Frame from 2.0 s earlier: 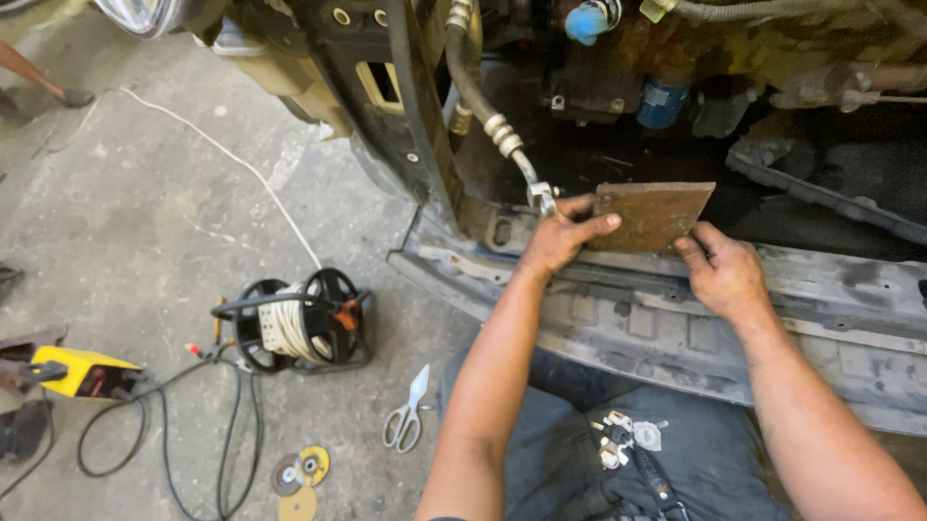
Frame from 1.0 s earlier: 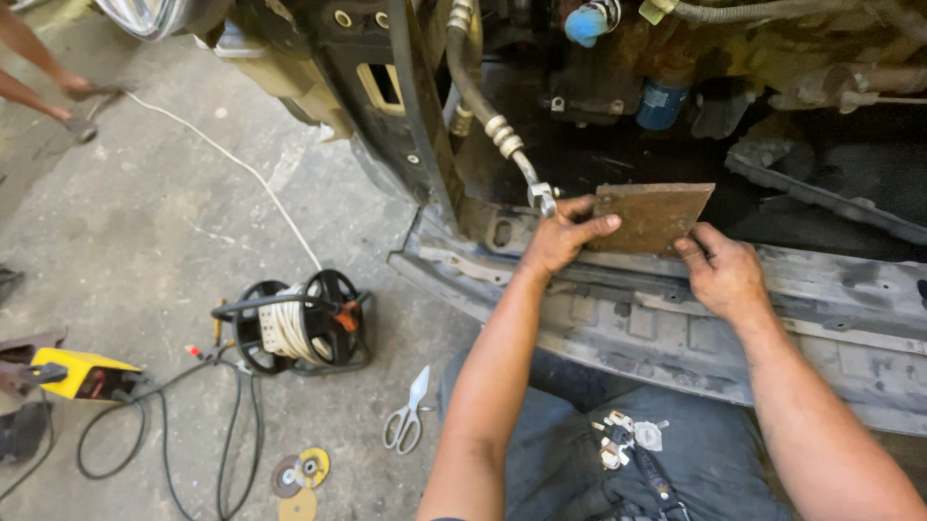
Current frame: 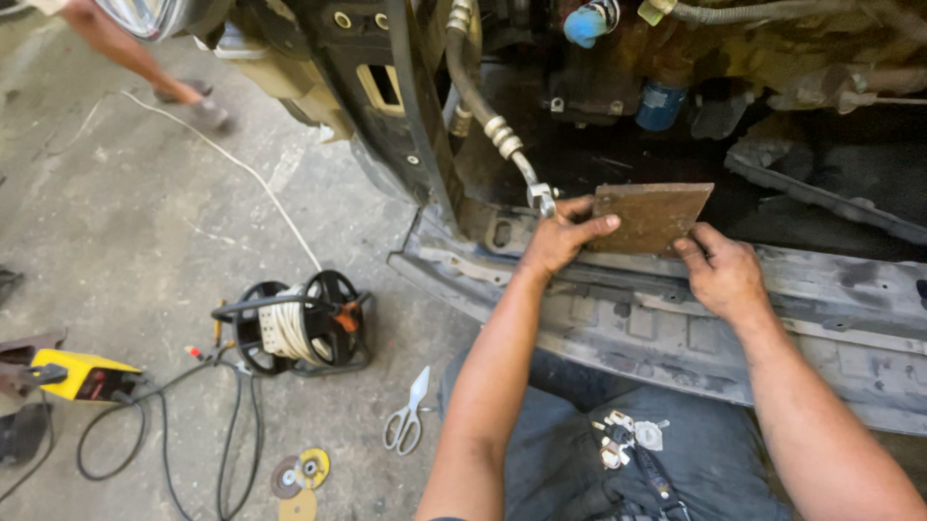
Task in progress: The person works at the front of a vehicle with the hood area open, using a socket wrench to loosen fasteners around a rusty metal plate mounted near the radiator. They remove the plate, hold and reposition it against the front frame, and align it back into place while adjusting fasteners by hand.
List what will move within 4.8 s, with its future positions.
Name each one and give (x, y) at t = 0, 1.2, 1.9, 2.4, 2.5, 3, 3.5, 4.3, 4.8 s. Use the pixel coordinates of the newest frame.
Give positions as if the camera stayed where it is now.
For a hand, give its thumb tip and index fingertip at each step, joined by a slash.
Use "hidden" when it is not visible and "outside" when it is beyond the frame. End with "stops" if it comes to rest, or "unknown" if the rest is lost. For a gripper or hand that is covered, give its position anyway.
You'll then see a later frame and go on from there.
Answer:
left hand: (614, 223)/(611, 205) (614, 222)/(614, 205) (615, 224)/(618, 206) (615, 222)/(617, 205) (615, 223)/(618, 206) (617, 225)/(618, 208) (615, 223)/(620, 205) (612, 222)/(616, 205) (565, 170)/(573, 138)
right hand: (678, 241)/(684, 237) (678, 240)/(683, 235) (726, 232)/(720, 219) (722, 238)/(729, 236) (700, 250)/(713, 248) (667, 265)/(689, 258) (655, 269)/(680, 259) (717, 246)/(723, 231) (659, 252)/(672, 234)

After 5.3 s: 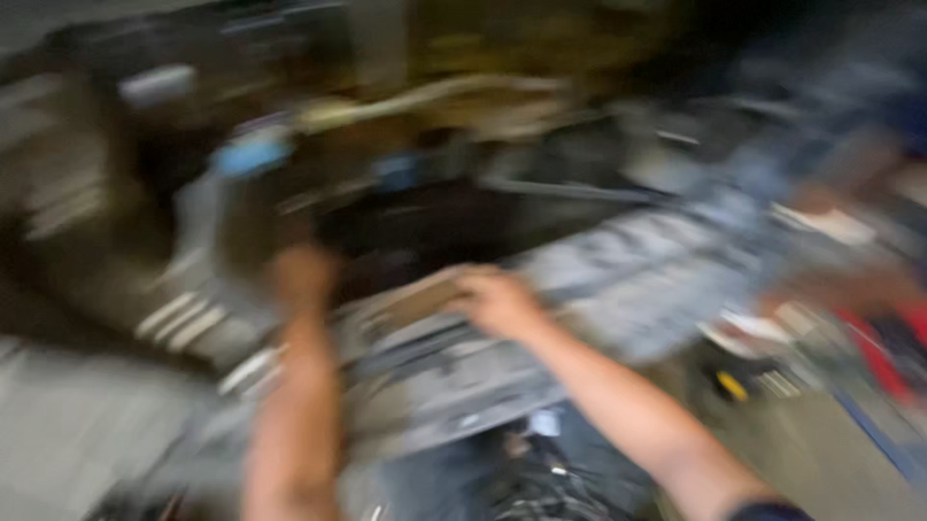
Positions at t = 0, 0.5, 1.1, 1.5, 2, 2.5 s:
rusty metal plate: (417, 304) (401, 303) (406, 298) (421, 287) (424, 286) (424, 274)
left hand: (332, 255)/(291, 214) (325, 256)/(280, 202) (333, 249)/(286, 202) (340, 240)/(358, 237) (384, 303)/(381, 284) (379, 290)/(372, 273)
right hand: (448, 308)/(458, 287) (444, 315)/(454, 293) (448, 311)/(462, 291) (450, 299)/(465, 280) (450, 294)/(465, 278) (454, 284)/(454, 266)

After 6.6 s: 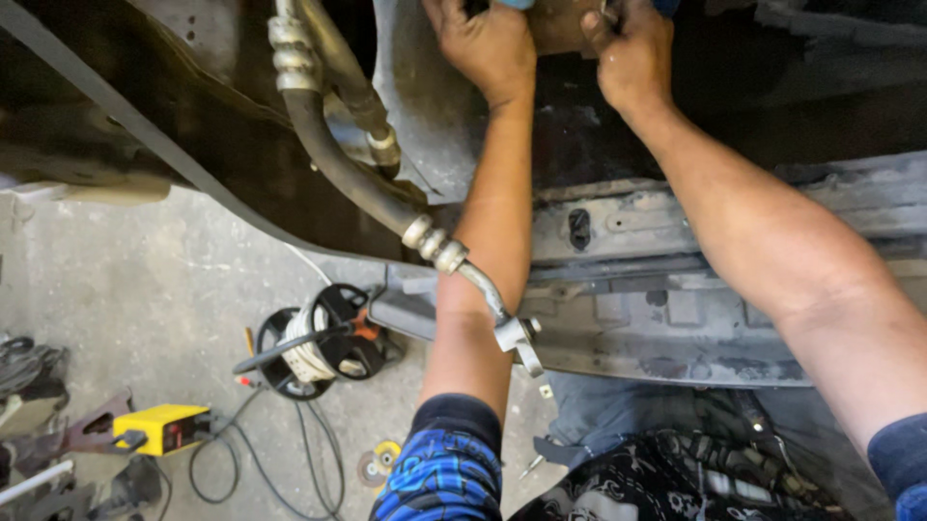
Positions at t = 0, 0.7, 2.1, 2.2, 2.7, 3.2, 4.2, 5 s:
rusty metal plate: (561, 22) (565, 6) outside outside outside outside outside (539, 8)
left hand: outside outside outside outside outside outside outside (479, 12)/outside
right hand: (576, 3)/(603, 8) outside/(612, 4) outside outside outside outside (601, 0)/outside (565, 19)/(587, 12)

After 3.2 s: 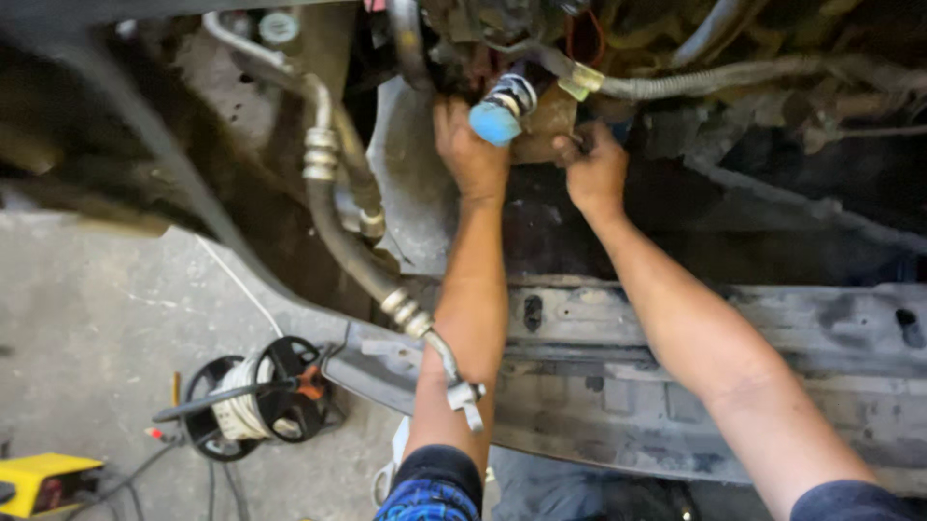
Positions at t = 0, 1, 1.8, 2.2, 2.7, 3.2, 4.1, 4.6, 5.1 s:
rusty metal plate: (542, 124) (545, 123) (507, 136) (512, 134) (525, 138) (537, 120) stops
left hand: (495, 102)/(465, 87) (491, 89)/(468, 76) (459, 131)/(464, 122) (466, 129)/(472, 121) (495, 114)/(479, 115) (522, 105)/(490, 115) (518, 102)/(493, 109) (522, 108)/(492, 119) (521, 110)/(492, 119)
right hand: (556, 137)/(573, 137) (556, 138)/(577, 133) (526, 148)/(544, 145) (539, 131)/(553, 137) (548, 127)/(559, 127) (569, 175)/(575, 164) (556, 153)/(570, 154) (558, 150)/(553, 164) (551, 158)/(562, 154)

